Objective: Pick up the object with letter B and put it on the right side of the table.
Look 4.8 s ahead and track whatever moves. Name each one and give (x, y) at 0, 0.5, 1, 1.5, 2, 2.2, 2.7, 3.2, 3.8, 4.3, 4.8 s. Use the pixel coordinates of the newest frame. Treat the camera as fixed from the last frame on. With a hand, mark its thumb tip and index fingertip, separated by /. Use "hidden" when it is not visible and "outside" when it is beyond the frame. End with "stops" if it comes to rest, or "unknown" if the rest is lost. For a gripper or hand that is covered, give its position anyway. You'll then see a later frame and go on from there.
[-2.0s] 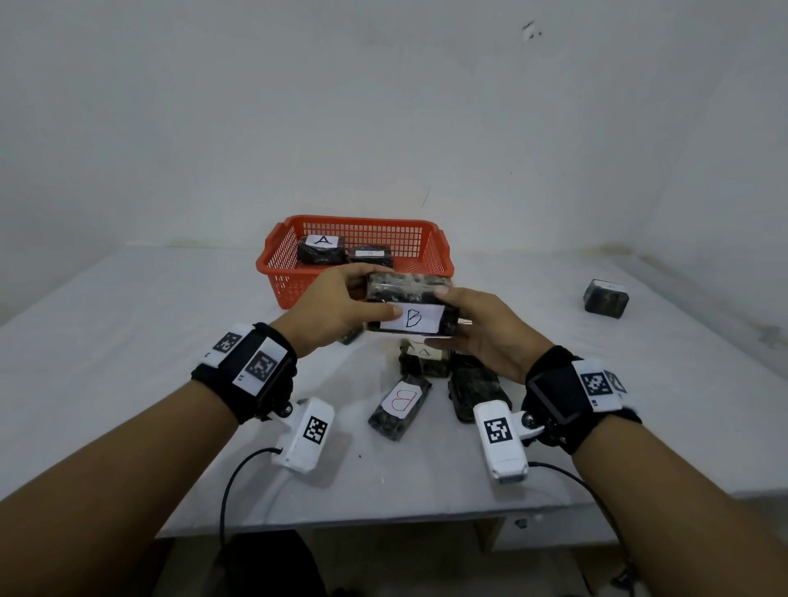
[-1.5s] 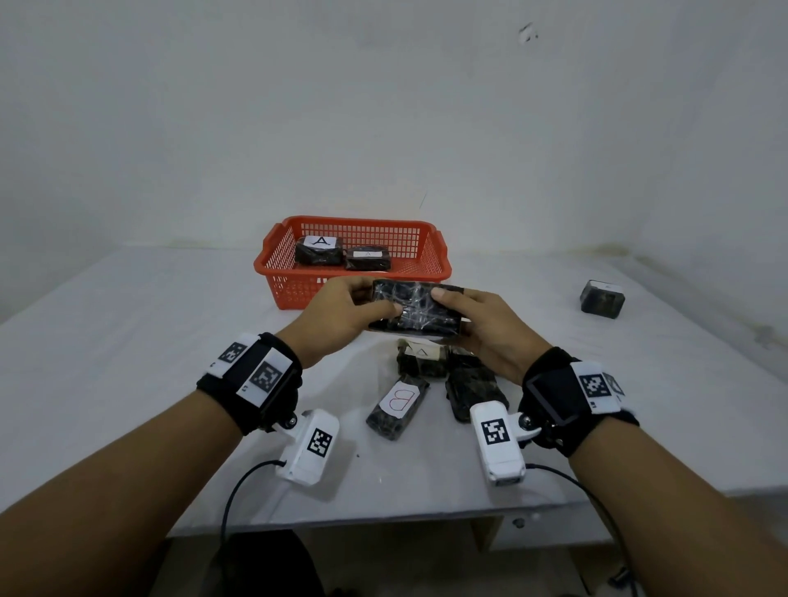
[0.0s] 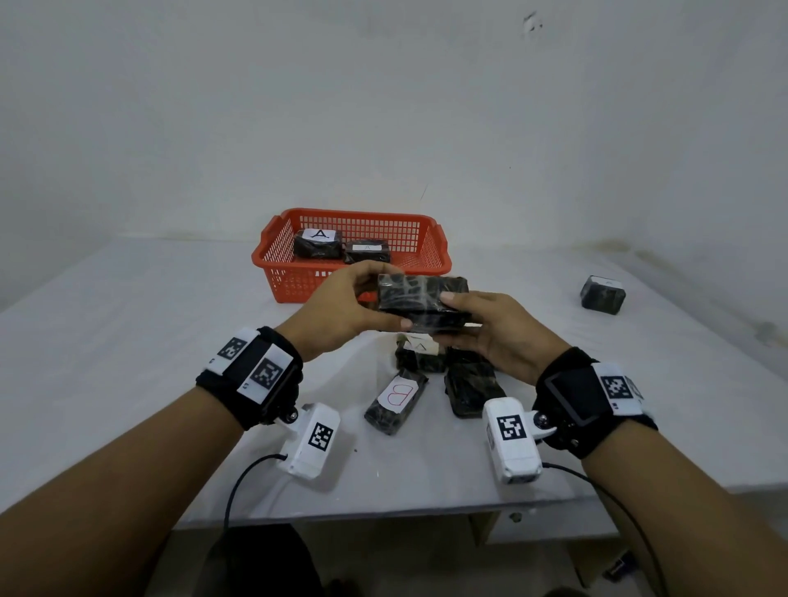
large dark wrapped block labeled B: (422, 302) (423, 304) (419, 302) (423, 313) (421, 305) (416, 301) (426, 289) (432, 304) (433, 307) stops
left hand: (406, 325)/(401, 279) (403, 301)/(403, 281) (397, 297)/(402, 287) (407, 314)/(405, 287) (416, 324)/(408, 275) (421, 333)/(413, 283) (434, 326)/(411, 276) (421, 294)/(425, 305) (428, 302)/(431, 294) (434, 317)/(436, 298) (431, 294)/(429, 276)
right hand: (444, 297)/(432, 304) (443, 289)/(433, 298) (434, 307)/(431, 297) (430, 307)/(435, 292) (447, 303)/(446, 295) (442, 298)/(444, 275) (449, 282)/(429, 289) (435, 290)/(420, 294) (437, 299)/(429, 293) (437, 322)/(435, 290) (441, 312)/(444, 275)

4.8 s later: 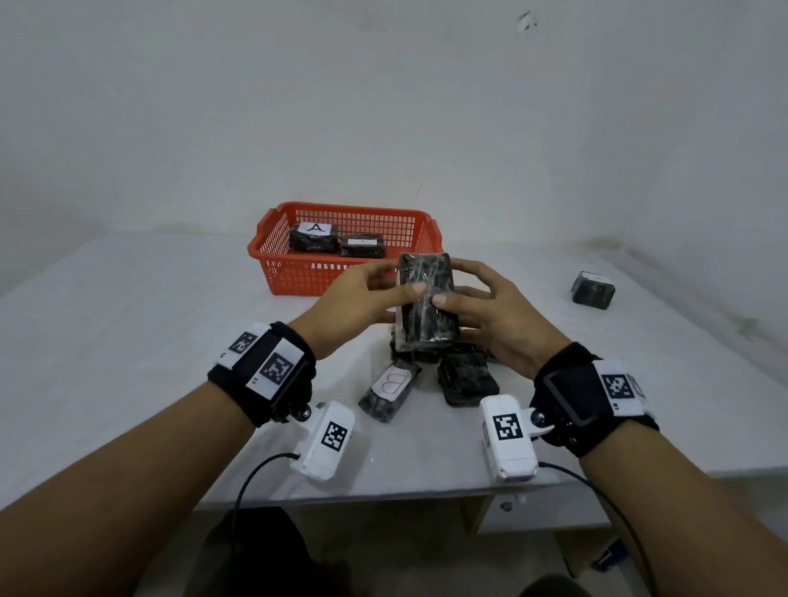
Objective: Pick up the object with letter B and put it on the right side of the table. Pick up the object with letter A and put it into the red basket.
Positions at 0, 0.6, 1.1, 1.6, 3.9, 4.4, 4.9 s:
large dark wrapped block labeled B: (426, 302) (430, 297) (439, 298) (435, 308) (686, 312) (672, 308) (681, 302)
left hand: (425, 283)/(423, 267) (421, 321)/(417, 263) (428, 289)/(436, 289) (439, 306)/(422, 279) unknown
right hand: (435, 302)/(438, 266) (447, 281)/(430, 290) (445, 278)/(432, 288) (446, 288)/(431, 287) (696, 303)/(705, 318) (676, 301)/(686, 319) (703, 288)/(712, 292)

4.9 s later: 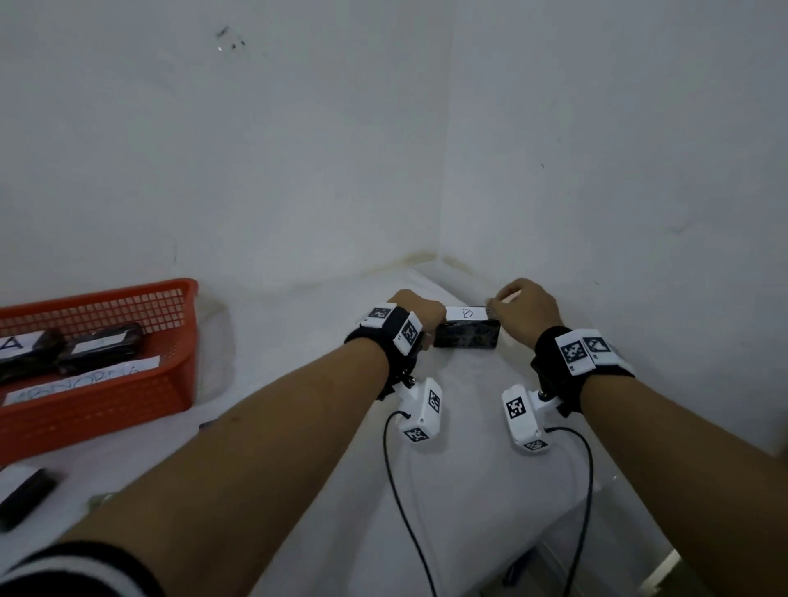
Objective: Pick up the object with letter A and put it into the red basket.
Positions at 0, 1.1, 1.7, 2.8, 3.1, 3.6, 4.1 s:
large dark wrapped block labeled B: (467, 327) (426, 368) stops
small camouflage packet labeled A: (101, 501) (149, 507) (148, 495) (88, 481) (91, 485) (98, 485) (112, 479)
left hand: (439, 315)/(432, 323) (125, 551)/(135, 456) (110, 525)/(121, 484) (55, 501)/(76, 474) (54, 513)/(79, 478) (54, 511)/(81, 477) (65, 526)/(81, 463)
right hand: (488, 301)/(498, 302) (122, 573)/(164, 454) (137, 525)/(156, 470) (80, 499)/(100, 470) (87, 505)/(108, 473) (108, 512)/(115, 473) (115, 471)/(131, 471)

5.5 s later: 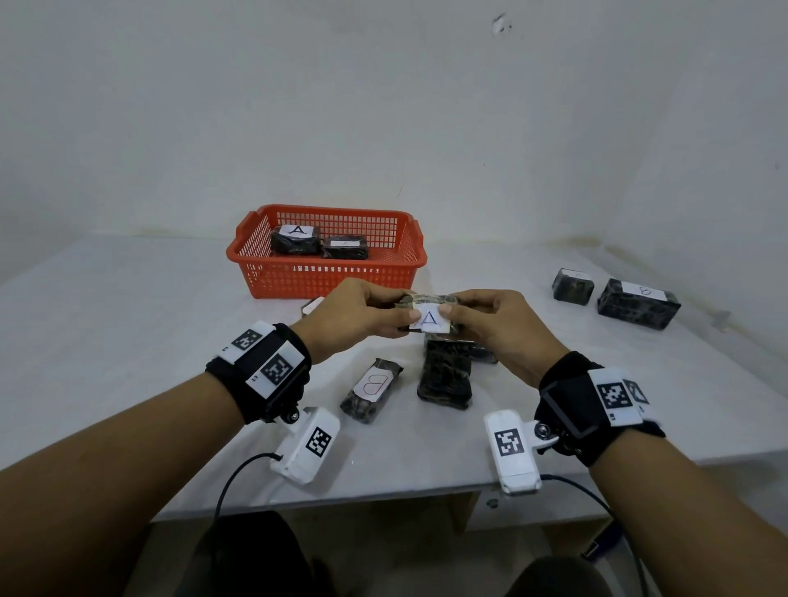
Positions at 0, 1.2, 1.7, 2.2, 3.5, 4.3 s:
left hand: (414, 315)/(421, 305) (411, 304)/(419, 300) (410, 308)/(416, 294) (403, 325)/(409, 298) (401, 305)/(413, 309) (396, 323)/(404, 291)

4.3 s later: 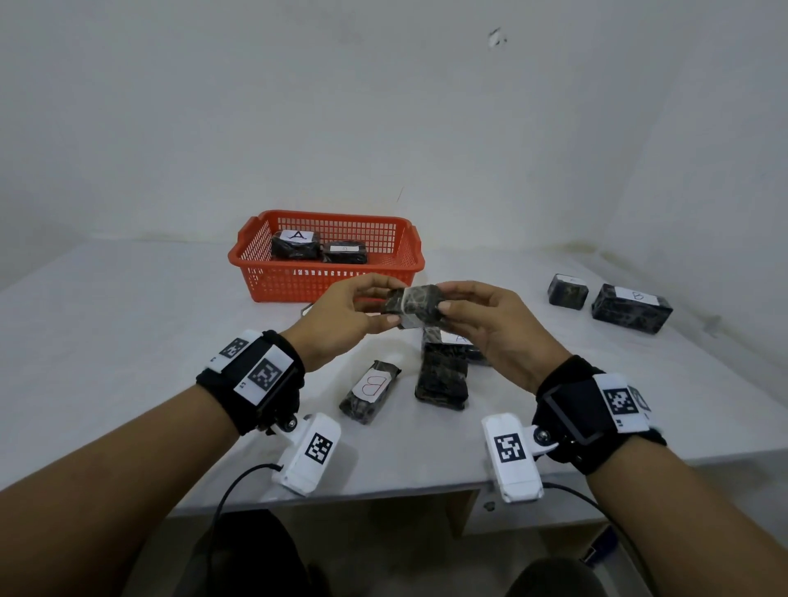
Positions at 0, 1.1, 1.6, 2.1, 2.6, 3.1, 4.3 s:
small camouflage packet labeled A: (417, 305) (415, 320) (422, 322) stops
left hand: (395, 325)/(402, 294) (402, 313)/(407, 298) (407, 323)/(410, 302) (420, 346)/(417, 289) (420, 343)/(422, 298) (416, 317)/(426, 308) (414, 326)/(425, 314)
right hand: (441, 308)/(435, 296) (426, 329)/(421, 306) (431, 342)/(425, 309) (428, 331)/(426, 312) (436, 318)/(425, 324) (434, 308)/(420, 315) (430, 321)/(419, 317)

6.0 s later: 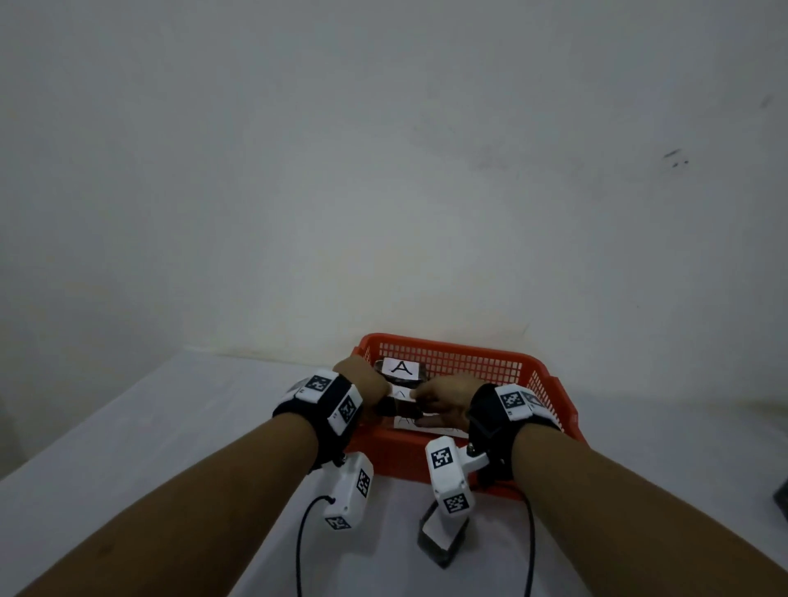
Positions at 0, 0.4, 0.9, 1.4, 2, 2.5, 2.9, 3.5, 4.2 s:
small dark cube with white label: (442, 534) (442, 534) (442, 534) (442, 534) (442, 534) (442, 534) (442, 534) (460, 521) (522, 519)
right hand: (412, 404)/(414, 401) (409, 395)/(414, 397) (417, 389)/(423, 392) (419, 385)/(423, 388) (421, 392)/(434, 390) (441, 349)/(453, 357) (478, 427)/(481, 393) (477, 565)/(453, 489) (532, 542)/(527, 503)

